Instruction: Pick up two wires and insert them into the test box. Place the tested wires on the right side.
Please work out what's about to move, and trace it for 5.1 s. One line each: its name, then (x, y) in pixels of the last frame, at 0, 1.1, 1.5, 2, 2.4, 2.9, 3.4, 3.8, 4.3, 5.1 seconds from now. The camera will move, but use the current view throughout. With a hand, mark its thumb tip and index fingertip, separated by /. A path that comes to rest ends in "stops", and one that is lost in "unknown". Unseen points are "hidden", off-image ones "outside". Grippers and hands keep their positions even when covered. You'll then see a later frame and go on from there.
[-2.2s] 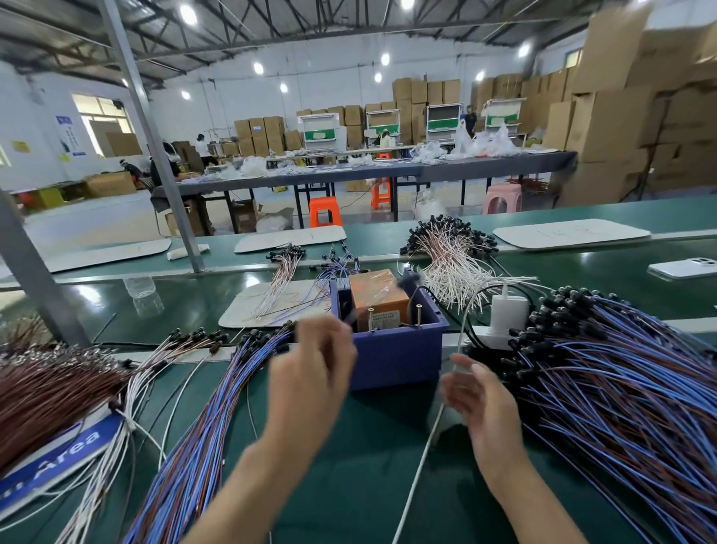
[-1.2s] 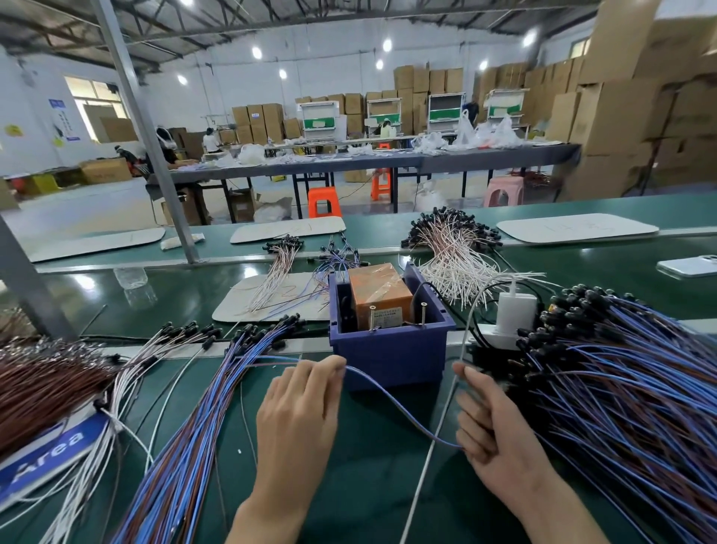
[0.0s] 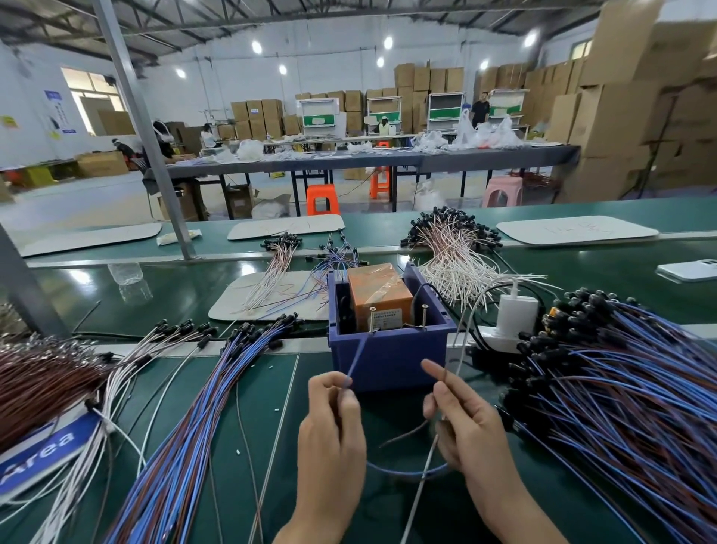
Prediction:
blue and brown wire pair with black indicator lamp: (398, 472) (397, 479) (397, 480) (396, 479) (392, 473) (388, 467) (478, 441) (709, 287) (706, 268) outside
left hand: (349, 390)/(358, 387) (363, 396)/(341, 435) (367, 396)/(344, 434) (367, 395)/(345, 435) (333, 383)/(332, 423) (295, 386)/(305, 374) (461, 408)/(457, 371) (696, 308)/(688, 315) (601, 213)/(620, 229) (547, 317)/(551, 315)
right hand: (434, 384)/(419, 362) (454, 378)/(442, 358) (453, 378)/(442, 359) (450, 377)/(439, 359) (455, 379)/(442, 360) (464, 390)/(445, 373) (520, 333)/(509, 327) outside outside outside/(696, 326)

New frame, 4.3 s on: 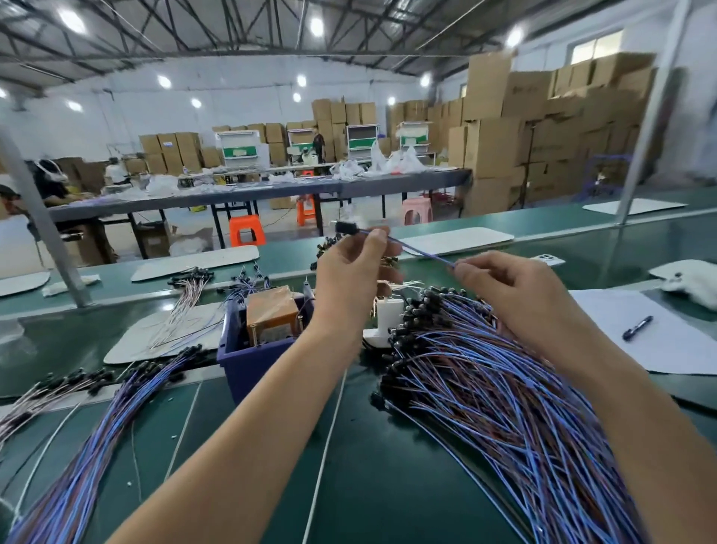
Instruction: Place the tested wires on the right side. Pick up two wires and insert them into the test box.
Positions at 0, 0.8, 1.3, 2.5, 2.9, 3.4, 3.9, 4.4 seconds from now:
blue and brown wire pair with black indicator lamp: (439, 260) (504, 324) hidden hidden hidden hidden hidden hidden
blue and brown wire pair with black indicator lamp: hidden hidden hidden (190, 353) (304, 425) (254, 403) (268, 461) (278, 463)
left hand: (379, 230)/(392, 240) (389, 310)/(395, 308) (210, 399)/(207, 416) (185, 374)/(179, 373) (297, 425)/(297, 423) (205, 397)/(212, 378) (256, 410)/(260, 399) (268, 418)/(273, 405)
right hand: (458, 263)/(453, 275) (490, 317)/(480, 301) (283, 403)/(267, 397) (310, 380)/(287, 385) (355, 356)/(342, 357) (351, 357)/(340, 358) (303, 380)/(286, 384) (280, 388)/(274, 394)

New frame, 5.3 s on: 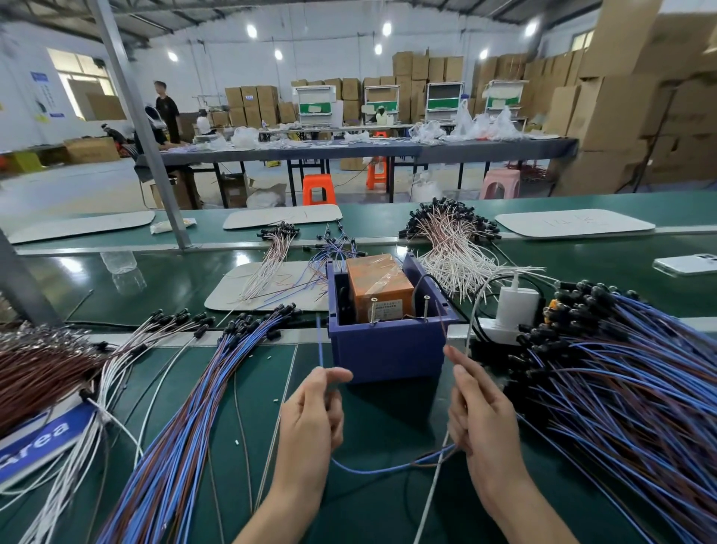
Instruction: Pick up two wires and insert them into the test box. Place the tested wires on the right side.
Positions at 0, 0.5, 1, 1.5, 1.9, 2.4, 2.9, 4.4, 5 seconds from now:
blue and brown wire pair with black indicator lamp: (375, 471) (380, 474) (383, 473) (380, 474) (379, 474) (370, 476) (492, 445) (707, 331) hidden
left hand: (319, 367)/(354, 383) (345, 378)/(360, 363) (348, 368)/(363, 354) (349, 369)/(365, 356) (341, 367)/(356, 353) (286, 370)/(278, 344) (485, 424)/(482, 409) (565, 292)/(553, 326) (272, 362)/(265, 378)
right hand: (455, 368)/(442, 347) (451, 371)/(436, 351) (450, 372)/(434, 353) (447, 370)/(435, 351) (448, 373)/(433, 354) (472, 369)/(433, 358) (518, 323)/(481, 304) (685, 323)/(667, 290) (372, 397)/(357, 374)

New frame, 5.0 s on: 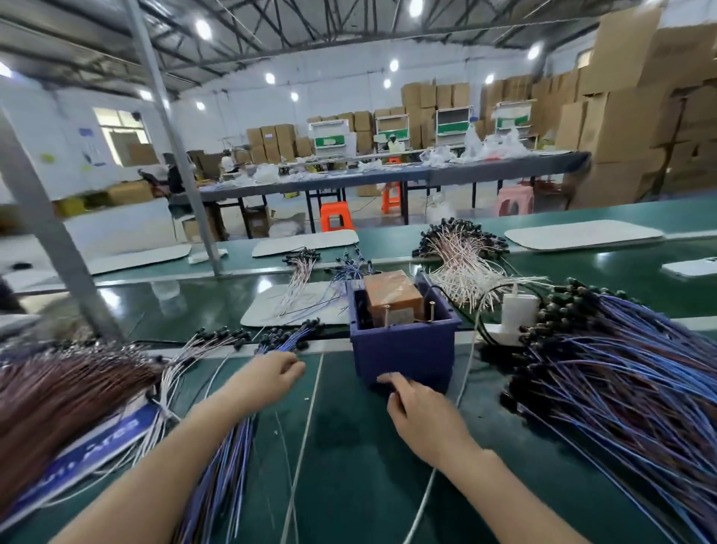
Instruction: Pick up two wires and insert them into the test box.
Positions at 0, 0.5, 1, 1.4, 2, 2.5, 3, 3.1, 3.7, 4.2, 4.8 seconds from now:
blue and brown wire pair with black indicator lamp: hidden hidden (252, 299) (449, 380) (417, 384) (390, 396) (397, 481) (399, 481) (406, 477) (398, 467) (410, 433)
left hand: (303, 364)/(297, 379) (264, 358)/(263, 347) (265, 292)/(263, 284) (454, 378)/(449, 373) (391, 381)/(390, 375) (339, 349)/(334, 347) (395, 368)/(388, 363) (403, 372)/(398, 356) (413, 377)/(415, 345) (389, 366)/(389, 337) (386, 368)/(378, 337)
right hand: (390, 392)/(376, 372) (398, 391)/(383, 384) (416, 379)/(399, 372) (469, 347)/(425, 353) (502, 352)/(489, 348) (467, 357)/(445, 354) (406, 371)/(388, 381) (409, 364)/(387, 380) (397, 378)/(384, 378) (418, 355)/(399, 353) (436, 342)/(417, 341)

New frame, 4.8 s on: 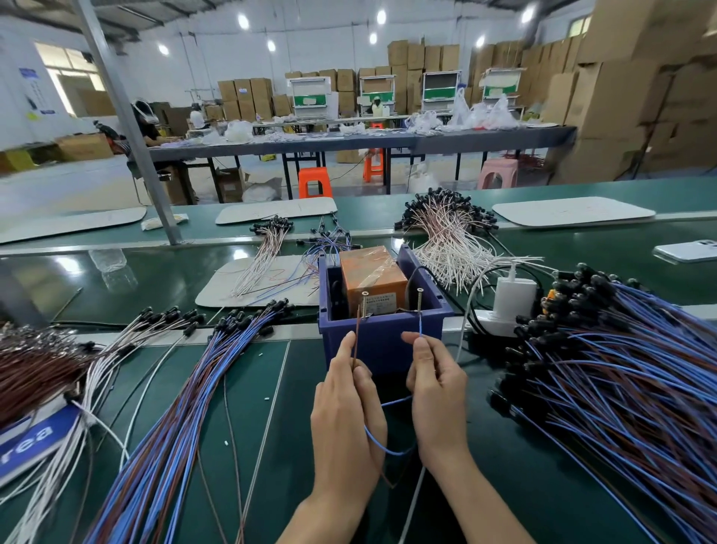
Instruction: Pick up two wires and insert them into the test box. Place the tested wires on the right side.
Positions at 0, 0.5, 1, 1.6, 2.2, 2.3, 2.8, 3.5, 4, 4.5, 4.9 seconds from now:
blue and brown wire pair with black indicator lamp: (389, 451) (387, 451) (385, 451) (386, 452) (389, 456) (389, 456) (388, 461) (445, 439) outside outside outside
left hand: (362, 371)/(354, 332) (365, 369)/(363, 332) (366, 372)/(364, 333) (365, 372)/(364, 336) (368, 376)/(369, 337) (370, 376)/(369, 337) (369, 376)/(378, 346) (393, 411)/(376, 363) outside outside (629, 232)/(651, 262)
right hand: (423, 337)/(400, 336) (423, 331)/(402, 329) (420, 329)/(399, 328) (418, 330)/(397, 327) (418, 330)/(398, 327) (419, 331)/(399, 327) (420, 332)/(399, 330) (585, 268)/(526, 279) outside outside outside

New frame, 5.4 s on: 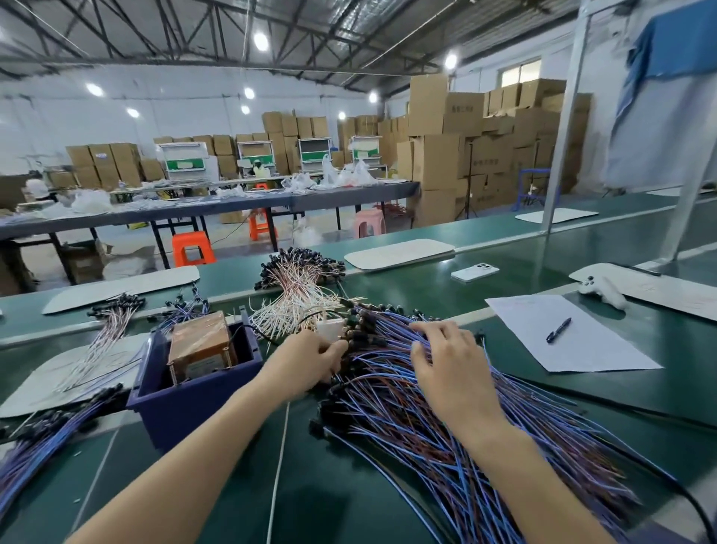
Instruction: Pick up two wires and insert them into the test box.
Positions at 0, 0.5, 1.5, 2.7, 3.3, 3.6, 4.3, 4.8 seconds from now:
blue and brown wire pair with black indicator lamp: hidden hidden hidden outside outside (116, 529) (193, 510) (206, 528)
left hand: (346, 340)/(335, 373) (126, 473)/(113, 495) outside (200, 432)/(195, 432) (245, 471)/(254, 459) (218, 455)/(226, 441) (164, 440)/(157, 431) (205, 457)/(208, 455)
right hand: (415, 342)/(410, 324) (211, 446)/(199, 440) (217, 448)/(207, 451) (265, 396)/(231, 413) (256, 403)/(241, 392) (276, 385)/(249, 388) (241, 398)/(216, 405) (207, 429)/(196, 435)

